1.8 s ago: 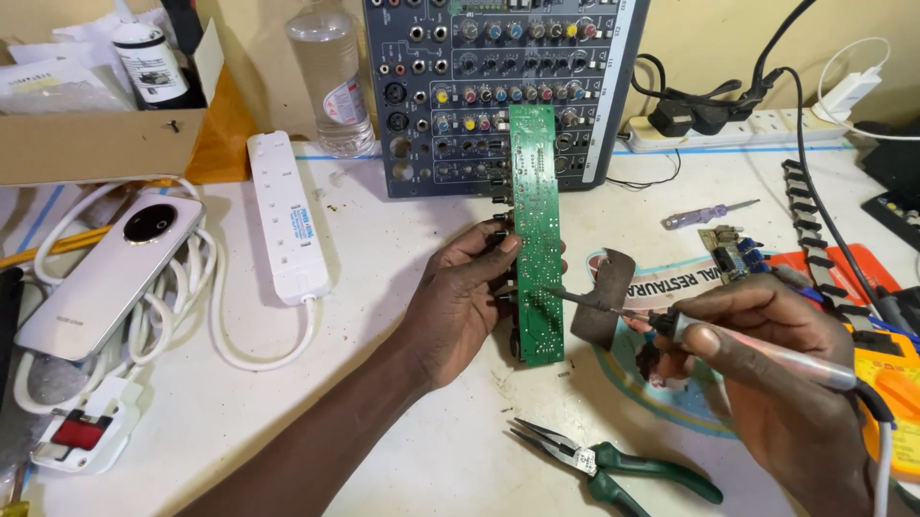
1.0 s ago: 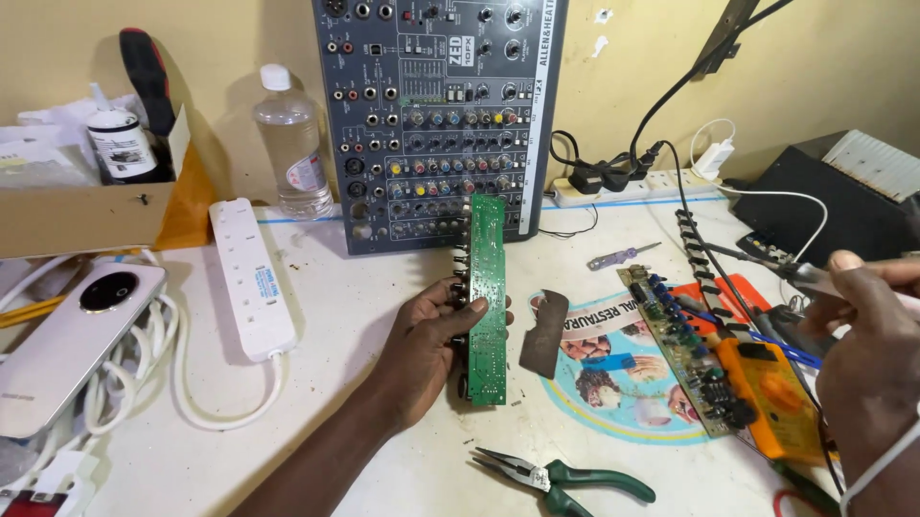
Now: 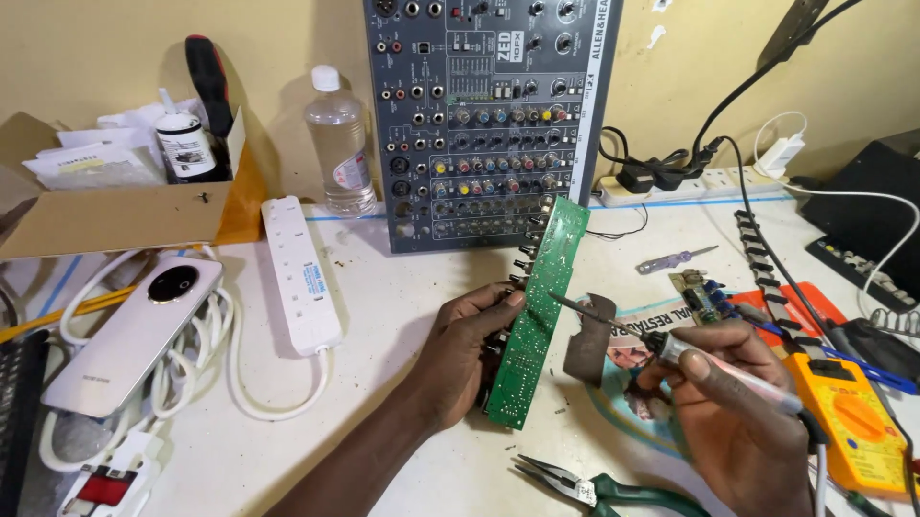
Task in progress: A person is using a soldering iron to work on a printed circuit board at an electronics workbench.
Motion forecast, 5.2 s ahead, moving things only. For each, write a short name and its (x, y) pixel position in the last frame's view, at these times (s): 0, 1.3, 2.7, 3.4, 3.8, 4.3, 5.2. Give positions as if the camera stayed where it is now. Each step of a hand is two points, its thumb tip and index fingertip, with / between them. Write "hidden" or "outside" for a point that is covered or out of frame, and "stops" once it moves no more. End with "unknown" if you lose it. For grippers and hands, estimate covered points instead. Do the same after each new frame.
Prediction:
soldering iron: (704, 363) (665, 369) (671, 366) (661, 373) (660, 385) (666, 374) (663, 368)
left hand: (523, 299)/(538, 291) (515, 288)/(524, 293) stops
right hand: (699, 368)/(682, 342) (664, 370)/(646, 351) (674, 369)/(660, 353) (657, 386)/(652, 352) (639, 399)/(648, 363) (665, 384)/(655, 352) (661, 372)/(652, 350)

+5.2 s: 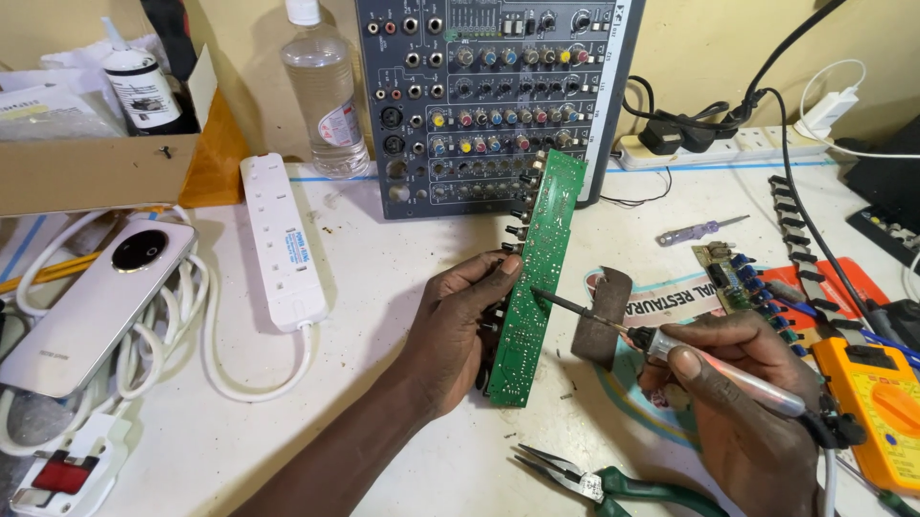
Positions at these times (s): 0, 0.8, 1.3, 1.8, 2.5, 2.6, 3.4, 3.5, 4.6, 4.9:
right hand: (685, 362)/(674, 337) (692, 361)/(676, 334) (689, 359)/(676, 335) (695, 359)/(684, 335) (691, 358)/(677, 333) (691, 360)/(677, 334) (689, 370)/(680, 339) (683, 372)/(681, 337) (712, 343)/(688, 329) (716, 341)/(692, 329)

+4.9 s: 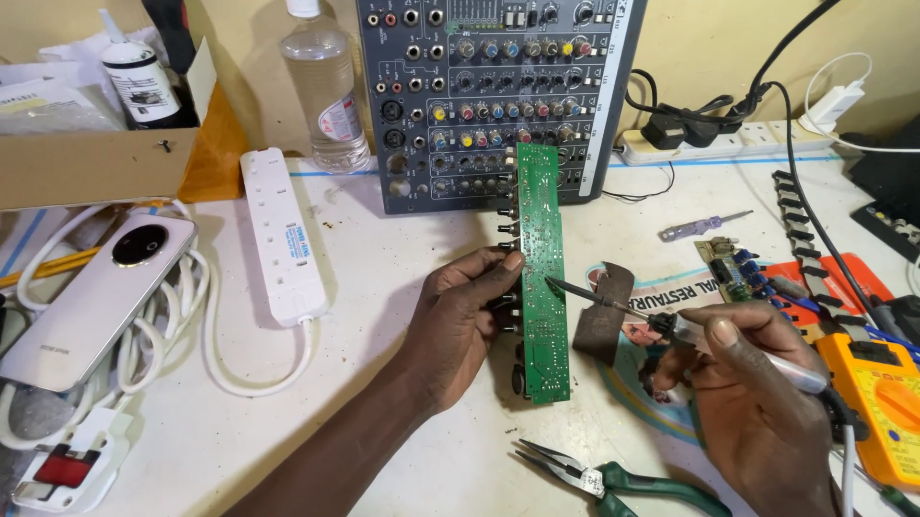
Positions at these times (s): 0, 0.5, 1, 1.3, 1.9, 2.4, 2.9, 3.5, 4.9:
right hand: (720, 335)/(696, 322) (720, 330)/(712, 338) (714, 327)/(710, 339) (710, 331)/(709, 338) (713, 330)/(708, 336) (713, 339)/(696, 321) (709, 360)/(700, 328) (700, 363)/(700, 331) (705, 359)/(695, 327)

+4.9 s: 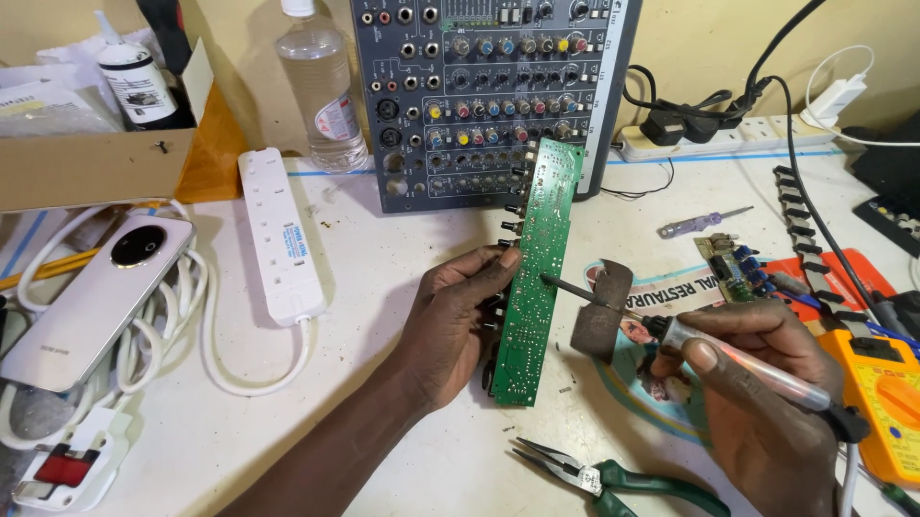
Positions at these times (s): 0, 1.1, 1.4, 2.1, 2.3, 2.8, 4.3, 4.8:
soldering iron: (700, 345) (740, 337) (754, 331) (729, 343) (724, 344) (713, 344) (701, 354) (699, 360)
right hand: (702, 358)/(692, 325) (747, 327)/(729, 319) (755, 322)/(738, 313) (724, 340)/(708, 319) (719, 340)/(703, 320) (709, 341)/(698, 324) (684, 337)/(686, 322) (679, 352)/(689, 332)

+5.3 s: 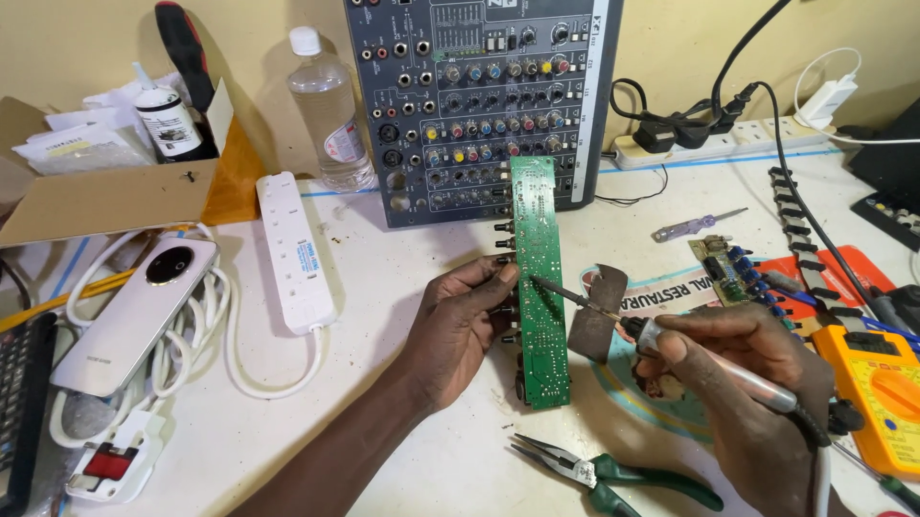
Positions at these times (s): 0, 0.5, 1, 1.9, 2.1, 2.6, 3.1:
soldering iron: (680, 352) (728, 330) (688, 343) (687, 347) (688, 347) (697, 341) (684, 346)
right hand: (668, 344)/(668, 328) (722, 326)/(723, 301) (679, 339)/(676, 324) (679, 344)/(677, 328) (680, 343)/(675, 326) (690, 337)/(685, 323) (676, 343)/(674, 325)

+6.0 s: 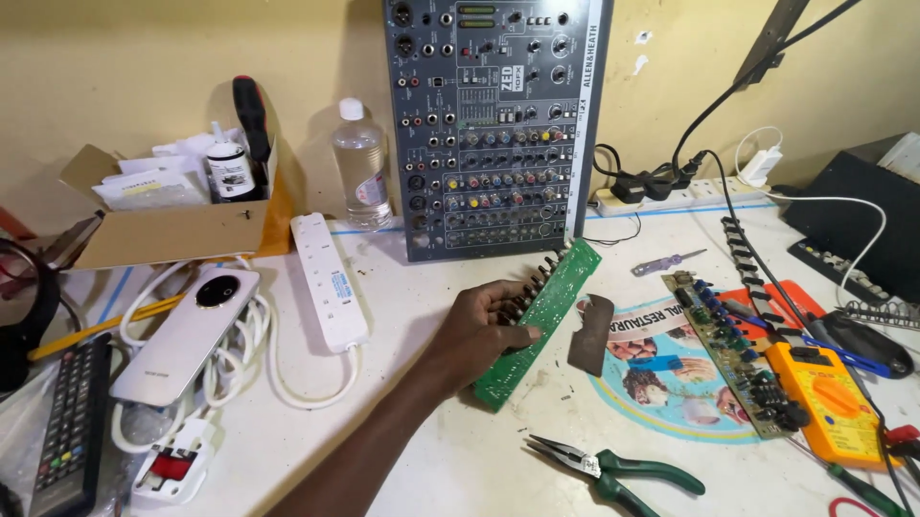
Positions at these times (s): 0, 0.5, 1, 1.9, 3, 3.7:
long green circuit board: (539, 323) (532, 339) (546, 330) (550, 329) (572, 304) (551, 310)
clear plastic bottle with white cap: (362, 168) (362, 168) (362, 168) (362, 168) (362, 168) (323, 158)
left hand: (538, 335)/(536, 299) (525, 344)/(530, 310) (525, 334)/(535, 301) (532, 332)/(539, 304) (480, 326)/(483, 313) (488, 298)/(496, 290)

